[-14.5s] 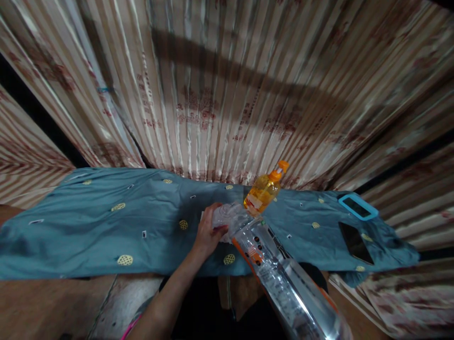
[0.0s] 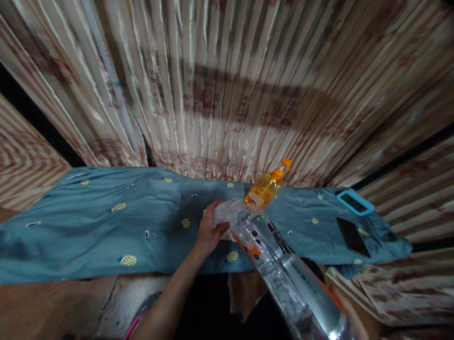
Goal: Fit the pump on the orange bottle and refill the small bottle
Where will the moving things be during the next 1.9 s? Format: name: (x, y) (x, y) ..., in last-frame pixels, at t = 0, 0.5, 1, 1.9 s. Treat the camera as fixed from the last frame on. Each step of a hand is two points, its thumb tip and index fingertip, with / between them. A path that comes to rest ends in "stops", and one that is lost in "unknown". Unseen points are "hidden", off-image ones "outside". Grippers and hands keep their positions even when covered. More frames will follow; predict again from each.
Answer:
large clear bottle with orange and silver label: (291, 279) (292, 278) (288, 280) (279, 278)
right hand: (322, 296)/(316, 295) (320, 293)/(315, 299) (320, 292)/(312, 293) (313, 287)/(306, 293)

